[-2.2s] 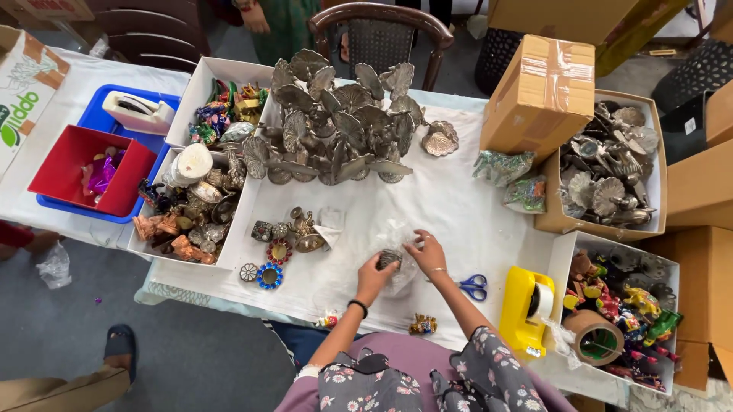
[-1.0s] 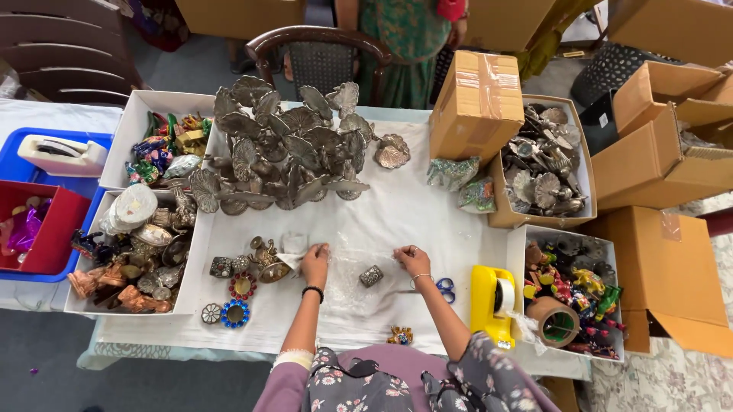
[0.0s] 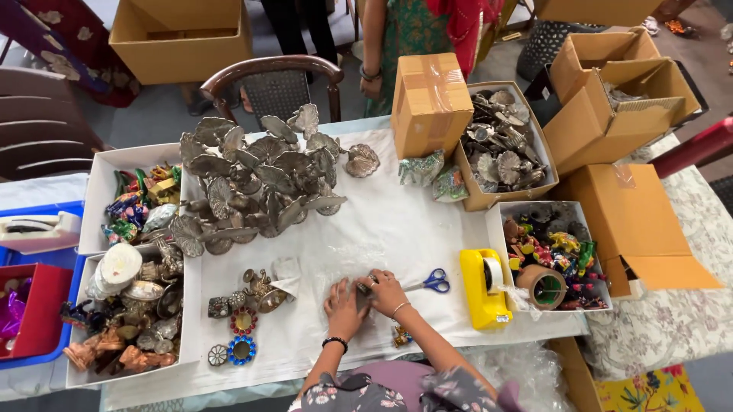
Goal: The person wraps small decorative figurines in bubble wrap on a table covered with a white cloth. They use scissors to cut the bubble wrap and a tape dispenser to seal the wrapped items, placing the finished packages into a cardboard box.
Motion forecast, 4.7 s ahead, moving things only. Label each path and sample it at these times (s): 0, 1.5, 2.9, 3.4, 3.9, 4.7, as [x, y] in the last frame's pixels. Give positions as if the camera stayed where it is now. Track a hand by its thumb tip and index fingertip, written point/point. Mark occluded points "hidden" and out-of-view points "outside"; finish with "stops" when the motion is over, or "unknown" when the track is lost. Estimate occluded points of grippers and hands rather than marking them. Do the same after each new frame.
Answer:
small silver metal figurine: [363, 291] [356, 274] [353, 285] [353, 285] [359, 284] [353, 283]
left hand: [367, 306]/[354, 279] [364, 300]/[341, 268] [332, 306]/[334, 288] [323, 288]/[317, 288] [357, 290]/[356, 278] [353, 286]/[343, 272]
right hand: [368, 299]/[359, 278] [358, 283]/[358, 262] [373, 275]/[384, 282] [374, 270]/[381, 276] [364, 265]/[364, 248] [364, 286]/[358, 287]

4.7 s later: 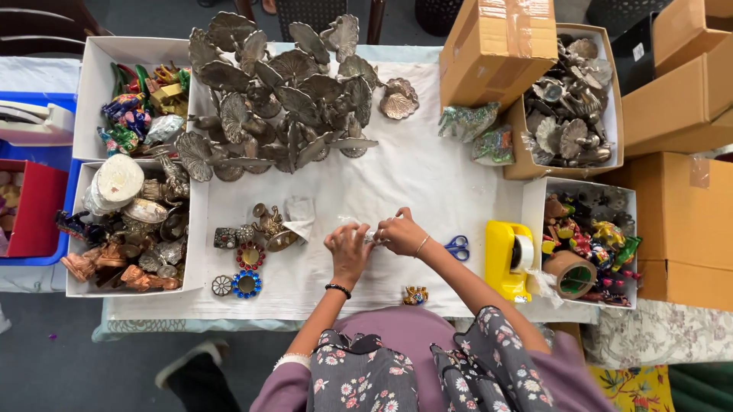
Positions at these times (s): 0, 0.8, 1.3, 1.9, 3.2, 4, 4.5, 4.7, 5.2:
small silver metal figurine: [372, 237] [378, 243] [384, 233] [391, 233] [394, 232] [411, 221] [409, 222] stops
clear plastic wrap sheet: [369, 231] [384, 242] [394, 234] [399, 234] [404, 232] [415, 214] [413, 215] [410, 216] [405, 224]
piece of clear tape: hidden hidden hidden hidden [516, 296] [440, 234] [430, 217] [420, 221] hidden
left hand: [374, 242]/[366, 227] [376, 241]/[378, 241] [370, 246]/[380, 243] [373, 245]/[386, 242] [376, 244]/[389, 241] [411, 230]/[414, 209] [413, 232]/[420, 213] [411, 229]/[413, 208] [408, 232]/[405, 202]
right hand: [385, 243]/[378, 243] [391, 258]/[377, 247] [506, 292]/[511, 286] [512, 286]/[519, 286] [513, 300]/[528, 300] [432, 247]/[476, 213] [419, 226]/[458, 187] [418, 224]/[452, 186] [411, 214]/[418, 201]

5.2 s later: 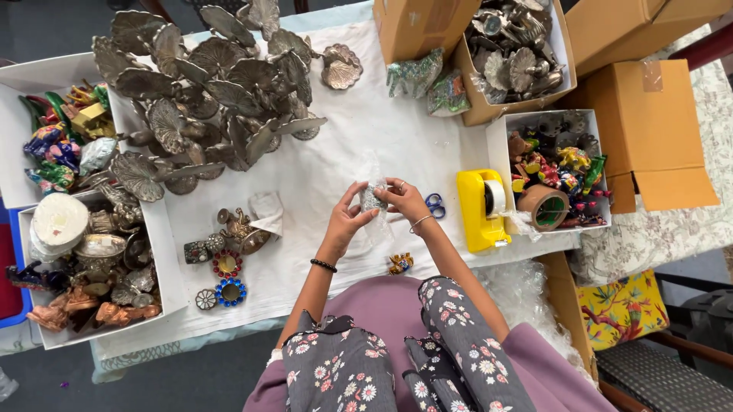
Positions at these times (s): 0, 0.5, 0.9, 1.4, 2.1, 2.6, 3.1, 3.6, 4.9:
small silver metal figurine: [373, 198] [381, 177] [379, 176] [391, 182] [369, 184] stops
clear plastic wrap sheet: [373, 204] [378, 183] [372, 176] [384, 184] [367, 190] [364, 188] [365, 192] [363, 194] [374, 195]
left hand: [376, 213]/[367, 183] [370, 258]/[374, 256] [370, 218]/[364, 217] [348, 236]/[339, 230] [350, 235]/[343, 226] [349, 236]/[346, 234] [364, 243]/[357, 248] [368, 234]/[361, 235] [220, 379]/[197, 384]
right hand: [377, 192]/[384, 177] [387, 170]/[389, 163] [385, 167]/[389, 166] [394, 165]/[389, 167] [368, 180]/[379, 168] [368, 217]/[361, 207] [369, 217]/[361, 209] [368, 216]/[361, 209] [378, 213]/[370, 206]

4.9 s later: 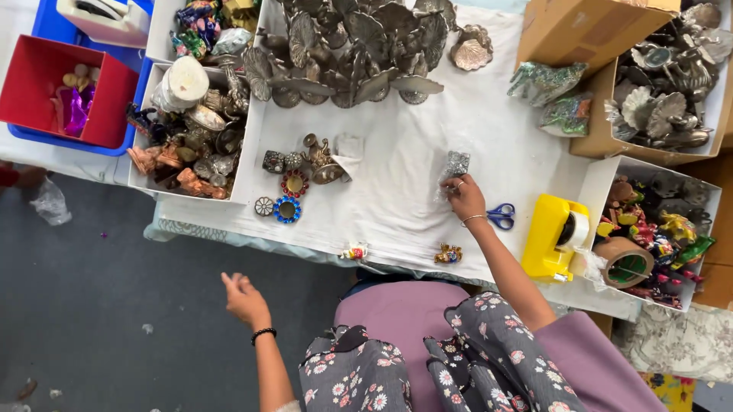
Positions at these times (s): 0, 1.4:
left hand: [249, 276]/[230, 270] [420, 183]/[427, 170]
right hand: [447, 194]/[443, 185] [467, 194]/[470, 181]

